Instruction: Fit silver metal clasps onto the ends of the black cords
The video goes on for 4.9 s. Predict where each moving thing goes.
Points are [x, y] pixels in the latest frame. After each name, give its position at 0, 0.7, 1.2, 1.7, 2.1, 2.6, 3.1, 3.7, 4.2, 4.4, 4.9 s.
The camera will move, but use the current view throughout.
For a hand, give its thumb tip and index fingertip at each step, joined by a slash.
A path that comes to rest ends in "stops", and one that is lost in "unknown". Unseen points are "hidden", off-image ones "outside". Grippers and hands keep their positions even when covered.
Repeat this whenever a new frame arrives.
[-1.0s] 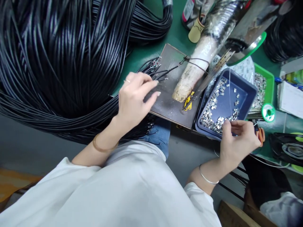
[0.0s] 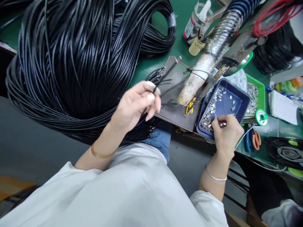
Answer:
black cord: [160, 82] [173, 121] [173, 125] [170, 116] [172, 115] stops
silver metal clasp: hidden [187, 120] [187, 122] [185, 119] [186, 115] stops
thin silver solder wire: [240, 139] [237, 149] [236, 147] [234, 144] [233, 142] [233, 141] [234, 141] stops
left hand: [161, 100]/[161, 96] [188, 125]/[183, 125] [184, 125]/[183, 128] [186, 121]/[184, 121] [185, 117]/[183, 119] [185, 114]/[187, 115] [184, 116]/[184, 117] [185, 117]/[184, 116] stops
right hand: [217, 120]/[217, 122] [189, 123]/[188, 122] [188, 125]/[187, 124] [195, 124]/[194, 121] [188, 123]/[190, 123] stops

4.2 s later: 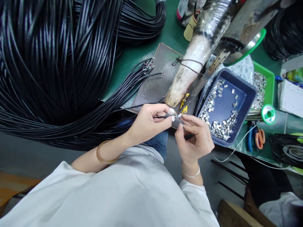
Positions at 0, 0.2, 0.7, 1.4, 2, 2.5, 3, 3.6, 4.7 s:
black cord: [162, 117] [161, 116] [161, 117] [160, 117] [156, 120] [161, 117] [162, 116] [166, 133] hidden
black cord: [139, 105] [139, 105] [139, 105] [139, 105] [139, 105] [139, 105] [139, 105] [139, 105] [149, 85]
silver metal clasp: [180, 115] [179, 115] [179, 116] [179, 116] [176, 120] [179, 117] [180, 115] [180, 137] hidden
thin silver solder wire: [235, 150] [234, 150] [234, 149] [233, 149] [231, 152] [231, 149] [232, 147] hidden [240, 147]
left hand: [175, 121]/[175, 119] [175, 121]/[175, 120] [175, 121]/[175, 120] [173, 121]/[176, 120] [171, 123]/[167, 128] [174, 119]/[175, 122] [176, 117]/[176, 119] [173, 135]/[175, 137] [149, 96]/[150, 96]
right hand: [179, 125]/[181, 127] [178, 124]/[179, 124] [178, 124]/[180, 126] [177, 124]/[180, 126] [177, 127]/[173, 121] [178, 123]/[178, 122] [178, 120]/[179, 119] unknown

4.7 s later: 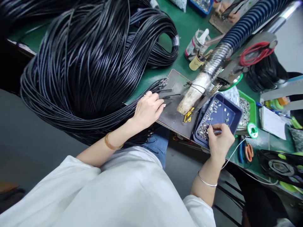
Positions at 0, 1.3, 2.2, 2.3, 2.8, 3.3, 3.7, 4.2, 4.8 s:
black cord: [168, 96] [175, 127] [174, 122] stops
silver metal clasp: hidden [185, 129] [185, 125] [183, 123] [186, 121] [186, 121] stops
thin silver solder wire: [233, 153] [229, 154] [226, 149] [226, 149] [226, 149] stops
left hand: [164, 105]/[163, 105] [182, 130]/[184, 131] [185, 128]/[183, 129] [184, 126]/[182, 128] [183, 123]/[183, 124] [183, 122]/[184, 124] [182, 123]/[184, 125] [182, 123]/[183, 125] [181, 126]/[182, 127]
right hand: [211, 127]/[212, 129] [187, 131]/[187, 129] [190, 133]/[191, 132] [190, 131]/[192, 130] [185, 128]/[186, 129] [184, 127]/[187, 128] [185, 126]/[187, 126] [185, 126]/[188, 126] [187, 128]/[189, 128]

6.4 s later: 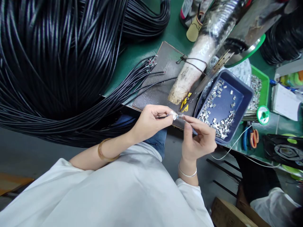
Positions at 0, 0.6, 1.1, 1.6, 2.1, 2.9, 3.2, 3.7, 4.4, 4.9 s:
black cord: [162, 116] [163, 115] [161, 141] hidden hidden hidden hidden hidden hidden hidden
black cord: [163, 81] [163, 81] [163, 81] [158, 86] [167, 130] [165, 122] [164, 123] [164, 124] [164, 129] [163, 122]
silver metal clasp: [181, 116] [182, 115] [174, 146] hidden hidden hidden hidden hidden hidden hidden
silver metal clasp: hidden hidden hidden hidden hidden [181, 119] [180, 120] [180, 122] [180, 126] [180, 123]
thin silver solder wire: [231, 148] [233, 144] [240, 137] [242, 136] [242, 161] [235, 155] stops
left hand: [176, 117]/[176, 122] [178, 116]/[179, 118] [166, 147]/[168, 149] [145, 94]/[147, 96] [175, 140]/[175, 133] [179, 124]/[177, 125] [178, 124]/[176, 126] [176, 124]/[177, 125] [179, 127]/[175, 132] [178, 126]/[177, 126]
right hand: [185, 123]/[189, 123] [179, 118]/[182, 122] [238, 145]/[262, 145] [208, 111]/[210, 113] [215, 114]/[217, 119] [182, 123]/[182, 121] [180, 123]/[181, 122] [181, 123]/[181, 122] [181, 127]/[181, 127] [184, 130]/[186, 130]

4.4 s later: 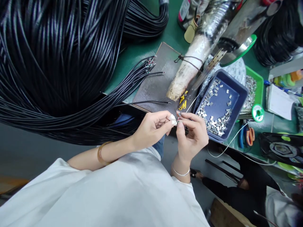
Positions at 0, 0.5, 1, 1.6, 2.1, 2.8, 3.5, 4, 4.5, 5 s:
black cord: [163, 124] [162, 117] [162, 116] [162, 112] [164, 109] [163, 109] [164, 115] [161, 119] [161, 113] [162, 109]
silver metal clasp: [178, 121] [178, 118] [176, 117] [177, 112] [179, 110] [180, 109] [178, 114] [181, 117] [178, 111] [180, 107]
thin silver solder wire: [228, 146] [228, 145] [228, 145] [229, 144] [229, 141] [229, 140] [232, 141] [232, 146] [229, 145] [230, 141]
left hand: [177, 122]/[173, 127] [176, 122]/[175, 122] [175, 120]/[172, 120] [176, 114]/[174, 116] [175, 113]/[174, 115] [176, 111]/[175, 114] [176, 119]/[174, 121] [176, 121]/[176, 122] [174, 114]/[173, 117] [175, 110]/[175, 112]
right hand: [180, 122]/[179, 122] [182, 126]/[184, 125] [178, 125]/[181, 124] [176, 121]/[178, 121] [179, 118]/[180, 119] [178, 113]/[180, 114] [181, 118]/[181, 117] [185, 122]/[187, 120] [178, 119]/[179, 119] [179, 114]/[180, 113]

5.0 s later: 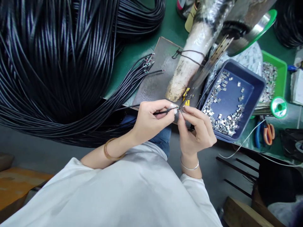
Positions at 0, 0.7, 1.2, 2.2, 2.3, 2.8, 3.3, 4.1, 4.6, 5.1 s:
black cord: [162, 112] [161, 119] [161, 123] [162, 114] [162, 114] [163, 114] [162, 115] [162, 113] [163, 115] [163, 140]
silver metal clasp: [181, 108] [180, 117] [177, 118] [180, 112] [180, 111] [180, 112] [180, 113] [181, 108] [180, 110] [176, 142]
thin silver solder wire: [240, 146] [240, 148] [238, 149] [239, 147] [239, 146] [239, 144] [239, 145] [239, 144] [239, 144] [250, 137]
left hand: [175, 112]/[176, 114] [174, 120]/[173, 123] [171, 123]/[180, 120] [174, 113]/[173, 118] [174, 113]/[174, 117] [174, 114]/[174, 118] [174, 115]/[175, 117] [174, 112]/[175, 116] [170, 116]/[174, 118] [167, 130]/[170, 129]
right hand: [180, 116]/[181, 115] [184, 117]/[186, 119] [176, 123]/[176, 124] [179, 117]/[181, 119] [179, 117]/[181, 119] [178, 116]/[180, 120] [178, 117]/[180, 120] [180, 116]/[181, 117] [180, 118]/[181, 121] [242, 139]/[248, 131]

